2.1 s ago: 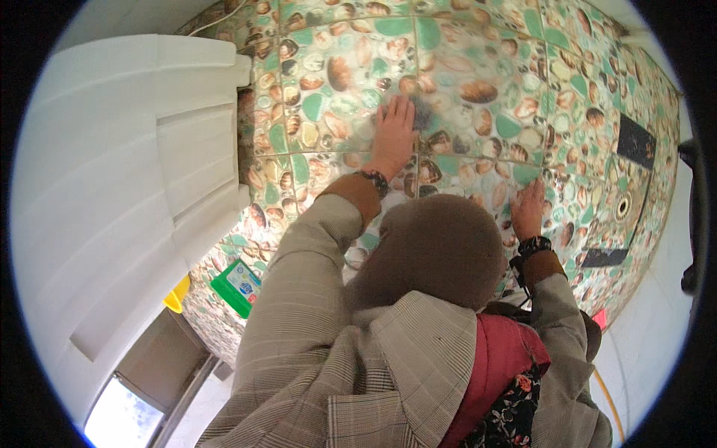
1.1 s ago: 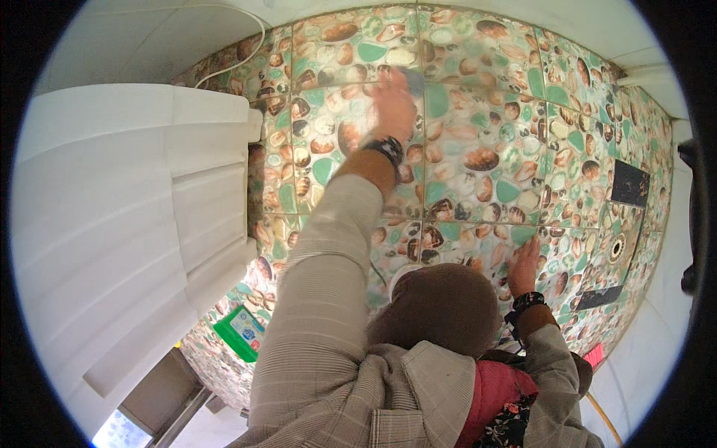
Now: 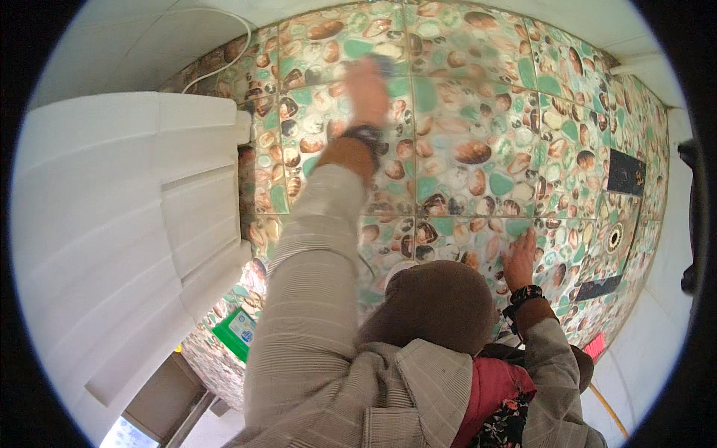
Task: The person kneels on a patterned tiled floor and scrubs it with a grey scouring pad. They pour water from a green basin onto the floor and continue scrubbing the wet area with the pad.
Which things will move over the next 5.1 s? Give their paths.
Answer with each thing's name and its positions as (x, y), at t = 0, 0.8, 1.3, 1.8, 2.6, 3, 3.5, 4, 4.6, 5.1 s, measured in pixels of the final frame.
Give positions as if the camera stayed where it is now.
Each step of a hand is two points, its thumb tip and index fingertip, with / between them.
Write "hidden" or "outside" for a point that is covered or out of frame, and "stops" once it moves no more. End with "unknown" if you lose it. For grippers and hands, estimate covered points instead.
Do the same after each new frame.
grey scouring pad: (375, 67) (287, 89) (286, 99) (294, 96) (285, 81) (267, 82) (262, 101) (266, 109) (264, 94) (264, 91)
left hand: (370, 84)/(364, 69) (302, 103)/(280, 89) (305, 114)/(295, 94) (306, 112)/(302, 94) (303, 99)/(296, 81) (289, 99)/(281, 82) (285, 118)/(281, 101) (287, 127)/(280, 109) (289, 107)/(279, 90) (287, 103)/(277, 89)

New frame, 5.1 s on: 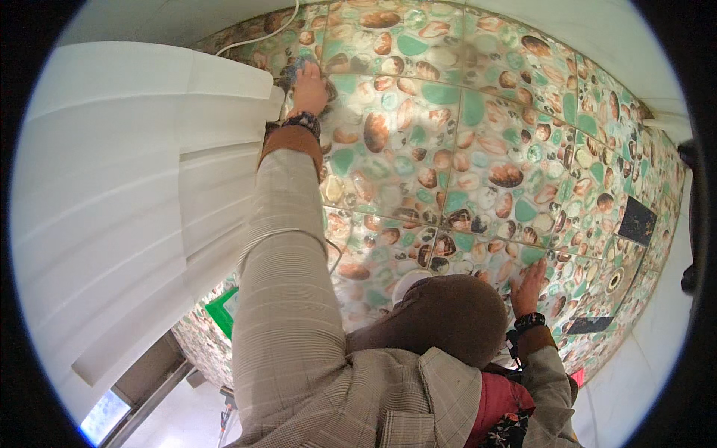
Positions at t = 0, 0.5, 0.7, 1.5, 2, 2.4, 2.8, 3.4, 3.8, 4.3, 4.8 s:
grey scouring pad: (301, 69) (302, 78) (312, 85) (329, 115) (322, 155) (311, 140) (281, 129) (276, 164) (274, 210) (323, 186) (386, 176)
left hand: (324, 86)/(315, 70) (326, 97)/(318, 79) (330, 110)/(324, 86) (340, 142)/(338, 119) (332, 182)/(333, 158) (325, 164)/(321, 141) (307, 149)/(300, 128) (301, 172)/(289, 154) (303, 217)/(287, 201) (344, 206)/(339, 188) (385, 203)/(389, 185)

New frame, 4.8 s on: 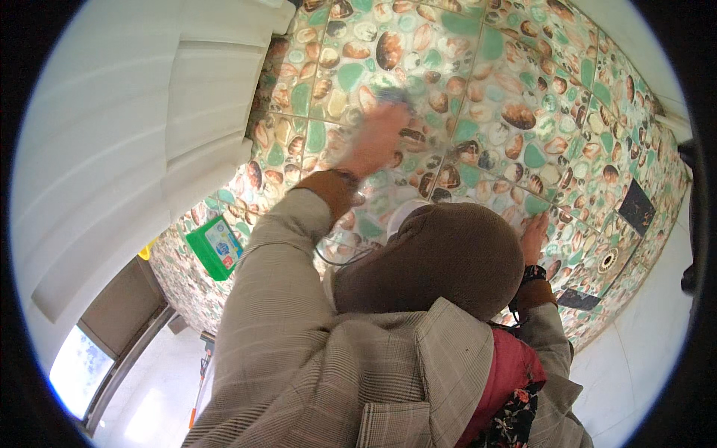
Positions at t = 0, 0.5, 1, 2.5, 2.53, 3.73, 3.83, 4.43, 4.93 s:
grey scouring pad: (393, 101) (427, 94) (437, 70) (324, 22) (333, 14) outside (462, 1) (512, 58) (518, 57)
left hand: (389, 129)/(395, 110) (423, 122)/(426, 98) (426, 91)/(433, 79) (358, 30)/(345, 23) (371, 26)/(359, 20) (404, 10)/outside (471, 30)/(466, 14) (501, 73)/(501, 39) (510, 41)/outside
right hand: (514, 230)/(538, 214) (512, 230)/(534, 215) (513, 229)/(537, 213) (505, 230)/(532, 213) (505, 229)/(532, 214) (502, 232)/(527, 218) (501, 231)/(524, 218) (506, 221)/(522, 213) (619, 174)/(626, 141)

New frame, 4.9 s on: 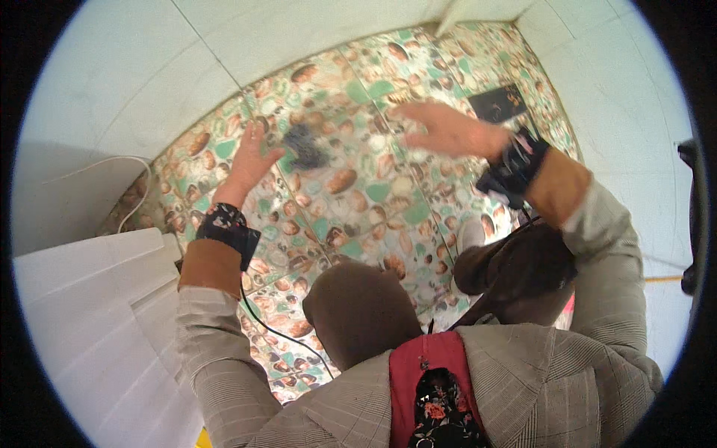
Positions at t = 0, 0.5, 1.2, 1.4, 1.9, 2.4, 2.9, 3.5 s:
grey scouring pad: (304, 148) (304, 148) (304, 148) (304, 148) (239, 149) (188, 148) (204, 144) (193, 147)
left hand: (284, 151)/(260, 123) (251, 68)/(210, 82) (255, 142)/(254, 109) (301, 176)/(297, 137) (256, 154)/(234, 146) (209, 135)/(187, 143) (230, 132)/(212, 132) (217, 140)/(203, 145)
right hand: (404, 143)/(391, 114) (396, 174)/(376, 174) (398, 141)/(384, 137) (435, 140)/(425, 141) (441, 137)/(437, 138) (441, 151)/(438, 152) (425, 147)/(424, 147) (423, 146)/(421, 145)

